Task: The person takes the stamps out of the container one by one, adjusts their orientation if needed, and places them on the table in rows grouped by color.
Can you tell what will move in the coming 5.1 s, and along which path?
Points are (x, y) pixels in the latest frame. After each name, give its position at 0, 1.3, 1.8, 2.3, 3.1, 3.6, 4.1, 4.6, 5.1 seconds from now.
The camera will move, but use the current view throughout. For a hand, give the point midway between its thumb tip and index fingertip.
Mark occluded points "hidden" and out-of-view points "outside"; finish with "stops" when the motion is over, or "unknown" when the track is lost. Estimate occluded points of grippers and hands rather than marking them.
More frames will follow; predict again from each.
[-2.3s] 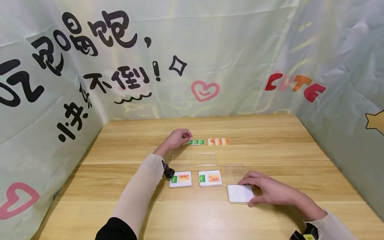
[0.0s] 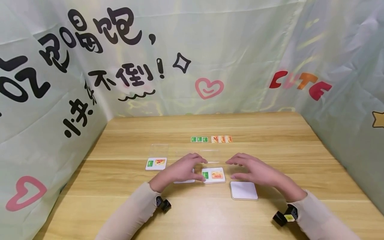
right hand: (232, 171) (222, 174) (222, 174) (222, 175) (223, 174) (223, 175) (224, 173) (225, 173) (225, 170)

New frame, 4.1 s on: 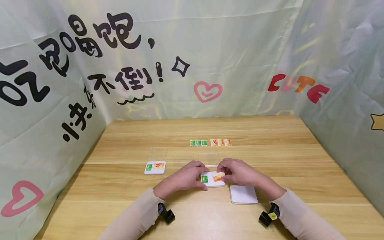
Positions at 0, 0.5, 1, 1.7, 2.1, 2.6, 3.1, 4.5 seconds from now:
orange and cream stamp: (218, 177) (219, 176) (220, 173) (222, 168) (225, 163) (229, 157) (232, 151) (238, 145)
right hand: (223, 177) (224, 176) (225, 173) (226, 167) (228, 161) (233, 154) (236, 147) (240, 141)

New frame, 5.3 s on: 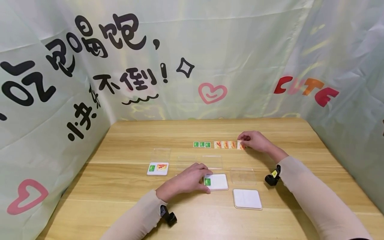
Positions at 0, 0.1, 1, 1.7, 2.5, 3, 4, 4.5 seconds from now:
right hand: (243, 142) (243, 141) (241, 141) (240, 142) (241, 140) (242, 141) (238, 149) (232, 158)

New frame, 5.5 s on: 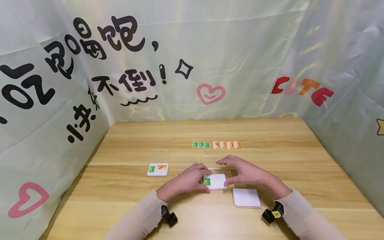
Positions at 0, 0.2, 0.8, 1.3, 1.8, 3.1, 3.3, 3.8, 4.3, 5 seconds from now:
green stamp: (207, 181) (207, 181) (207, 181) (207, 181) (207, 181) (208, 180) (208, 180) (208, 179) (206, 174) (201, 163)
left hand: (215, 184) (215, 183) (215, 184) (215, 184) (214, 182) (213, 183) (213, 183) (214, 181) (211, 174) (206, 163)
right hand: (223, 174) (222, 175) (222, 180) (222, 182) stops

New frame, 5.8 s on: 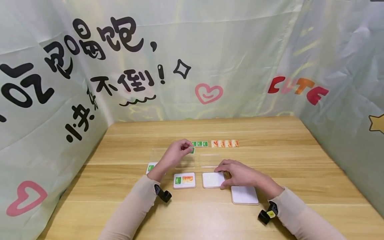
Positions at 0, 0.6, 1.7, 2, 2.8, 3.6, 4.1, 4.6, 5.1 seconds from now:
green stamp: (191, 150) (189, 144) stops
left hand: (196, 150) (193, 143) stops

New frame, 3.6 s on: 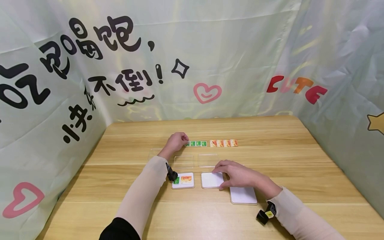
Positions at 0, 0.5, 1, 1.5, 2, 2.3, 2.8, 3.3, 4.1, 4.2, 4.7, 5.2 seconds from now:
left hand: (191, 142) (190, 141) (190, 142) (191, 142) (191, 142) (190, 143) (188, 147) (185, 155) (184, 169) (184, 171) (186, 176) (185, 179)
right hand: (219, 183) (219, 182) (219, 183) (219, 183) (219, 183) (219, 183) (219, 183) (218, 182) (208, 174) (207, 174) (198, 174) (193, 175)

